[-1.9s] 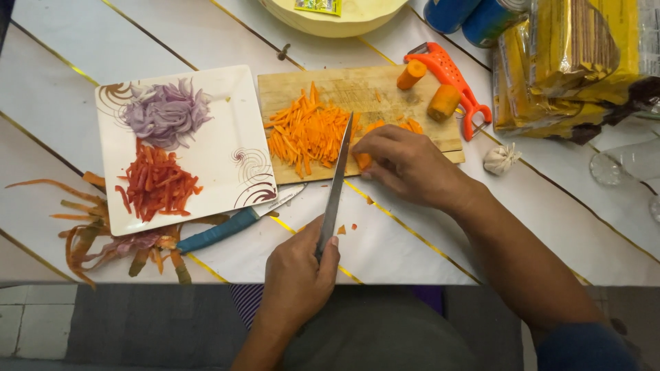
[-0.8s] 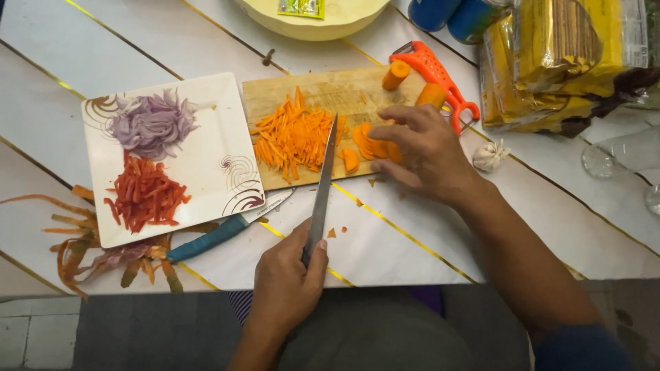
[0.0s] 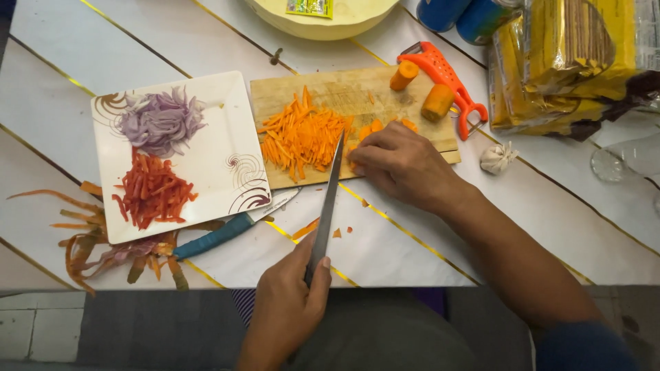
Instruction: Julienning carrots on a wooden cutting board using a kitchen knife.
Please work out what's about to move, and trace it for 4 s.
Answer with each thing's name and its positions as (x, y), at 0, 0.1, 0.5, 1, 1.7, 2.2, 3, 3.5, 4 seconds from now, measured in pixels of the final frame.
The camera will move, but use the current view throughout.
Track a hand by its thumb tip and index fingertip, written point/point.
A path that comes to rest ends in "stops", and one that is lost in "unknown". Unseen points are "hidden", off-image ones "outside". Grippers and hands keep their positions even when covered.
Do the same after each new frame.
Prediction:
large kitchen knife: (326, 218) (326, 225) (325, 241) (338, 215) (332, 224) (341, 223) (341, 219) stops
left hand: (324, 261)/(326, 224) (322, 266)/(328, 237) (315, 288)/(310, 253) (332, 255)/(329, 220) (332, 269)/(321, 229) (337, 269)/(328, 230) (337, 267)/(327, 230) stops

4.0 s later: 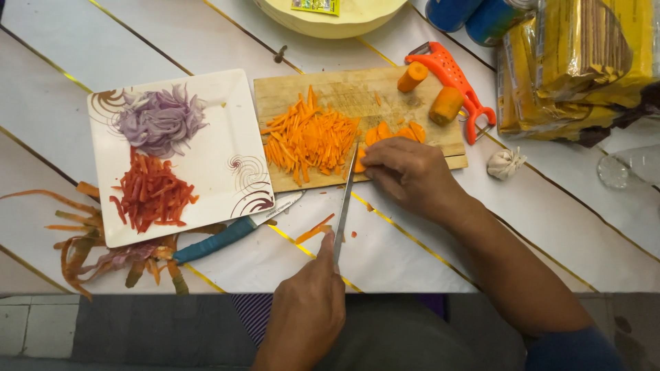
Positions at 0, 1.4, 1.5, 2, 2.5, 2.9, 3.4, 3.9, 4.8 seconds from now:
large kitchen knife: (343, 221) (344, 201) (342, 200) (345, 207) (345, 206) (342, 201) (342, 198) (347, 199) (335, 188)
left hand: (337, 271)/(329, 234) (338, 252)/(331, 209) (337, 255)/(329, 212) (343, 263)/(331, 221) (343, 264)/(332, 220) (338, 258)/(329, 214) (337, 255)/(329, 210) (339, 258)/(332, 211) (334, 244)/(321, 195)

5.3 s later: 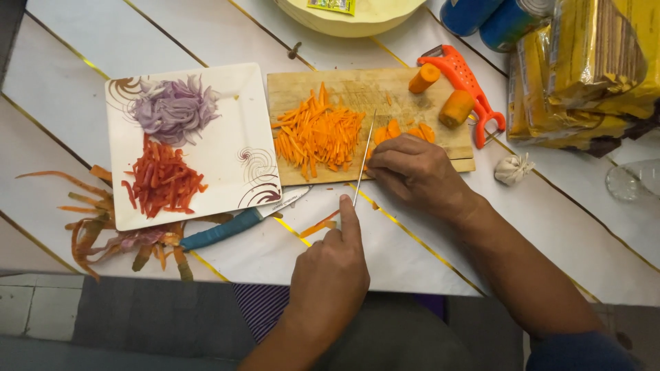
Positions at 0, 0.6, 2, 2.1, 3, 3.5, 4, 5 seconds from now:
left hand: (342, 252)/(342, 197) (345, 245)/(341, 191) (346, 235)/(336, 191) (346, 240)/(340, 191) (352, 235)/(338, 190) (345, 253)/(344, 199) (349, 233)/(340, 192) (353, 238)/(345, 197)

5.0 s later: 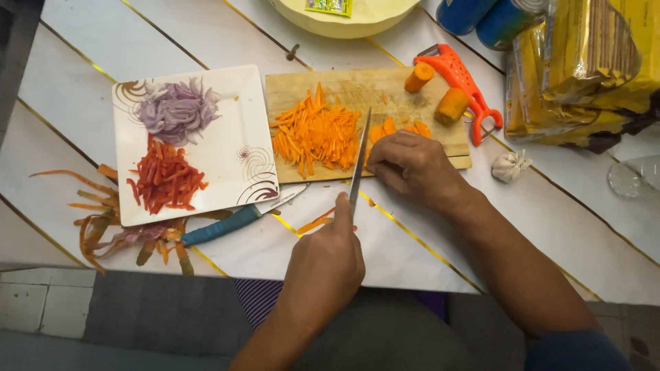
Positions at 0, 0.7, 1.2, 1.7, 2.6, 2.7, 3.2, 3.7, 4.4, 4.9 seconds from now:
large kitchen knife: (355, 188) (356, 187) (358, 188) (357, 188) (355, 182) (353, 181) (346, 184) (349, 185) (336, 186) (329, 187)
left hand: (349, 235)/(341, 195) (342, 236)/(342, 192) (349, 239)/(344, 197) (342, 238)/(341, 191) (348, 231)/(341, 190) (349, 232)/(340, 190) (338, 230)/(333, 193) (339, 232)/(336, 195) (323, 235)/(325, 195) (319, 234)/(318, 196)
right hand: (367, 163)/(371, 165) (368, 163)/(371, 164) (366, 163)/(372, 164) (367, 161)/(373, 165) (374, 159)/(376, 162) (378, 158)/(375, 163) (376, 150)/(380, 154) (366, 150)/(369, 145) (365, 146)/(357, 139) (381, 140)/(384, 144)

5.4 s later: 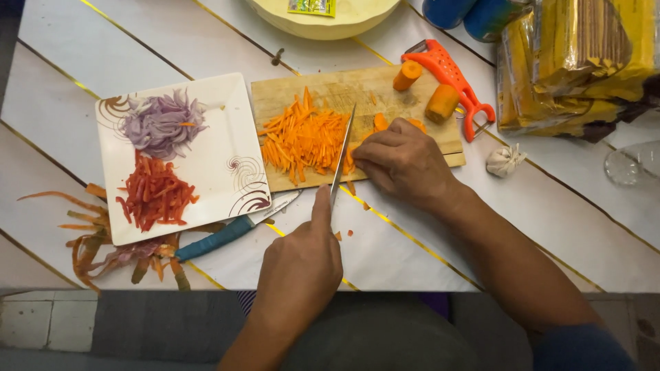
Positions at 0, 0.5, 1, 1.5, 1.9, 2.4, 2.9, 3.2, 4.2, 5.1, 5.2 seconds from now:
large kitchen knife: (336, 182) (338, 183) (342, 182) (337, 179) (329, 177) (306, 165) (299, 171) (295, 172) (292, 180) (287, 268) (288, 267)
left hand: (328, 237)/(322, 189) (326, 244)/(328, 189) (332, 239)/(331, 189) (328, 233)/(326, 183) (321, 226)/(319, 176) (297, 222)/(294, 178) (292, 221)/(292, 182) (287, 223)/(287, 184) (287, 230)/(285, 192) (269, 305)/(276, 308) (271, 305)/(276, 313)
right hand: (354, 158)/(356, 158) (353, 157)/(356, 160) (355, 155)/(360, 161) (358, 155)/(355, 156) (362, 155)/(363, 159) (344, 190)/(351, 175) (344, 185)/(342, 188) (345, 187)/(347, 191) (366, 188)/(366, 189) (403, 193)/(399, 187) (387, 195)/(384, 189)

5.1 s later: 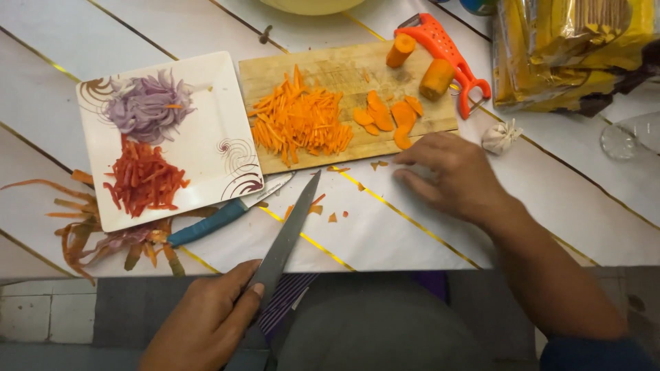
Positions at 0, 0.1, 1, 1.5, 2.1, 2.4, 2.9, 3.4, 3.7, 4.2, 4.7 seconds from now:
large kitchen knife: (280, 249) (281, 249) (299, 257) (264, 218) (261, 217) (263, 174) (269, 165) (275, 166) (269, 158) (300, 191) (300, 192)
left hand: (263, 287)/(270, 290) (265, 286)/(271, 294) (283, 280)/(286, 295) (246, 255)/(269, 227) (244, 264)/(253, 235) (234, 239)/(243, 188) (240, 206)/(253, 172) (258, 193)/(266, 164) (249, 215)/(256, 164) (293, 243)/(296, 206) (296, 235)/(295, 208)
right hand: (397, 170)/(393, 164) (381, 173)/(378, 167) (343, 174)/(352, 177) (331, 101)/(318, 102) (330, 162)/(330, 157) (323, 150)/(316, 142) (286, 168)/(278, 150) (288, 188)/(275, 139) (363, 131)/(355, 57) (386, 138)/(374, 99) (383, 121)/(372, 98)

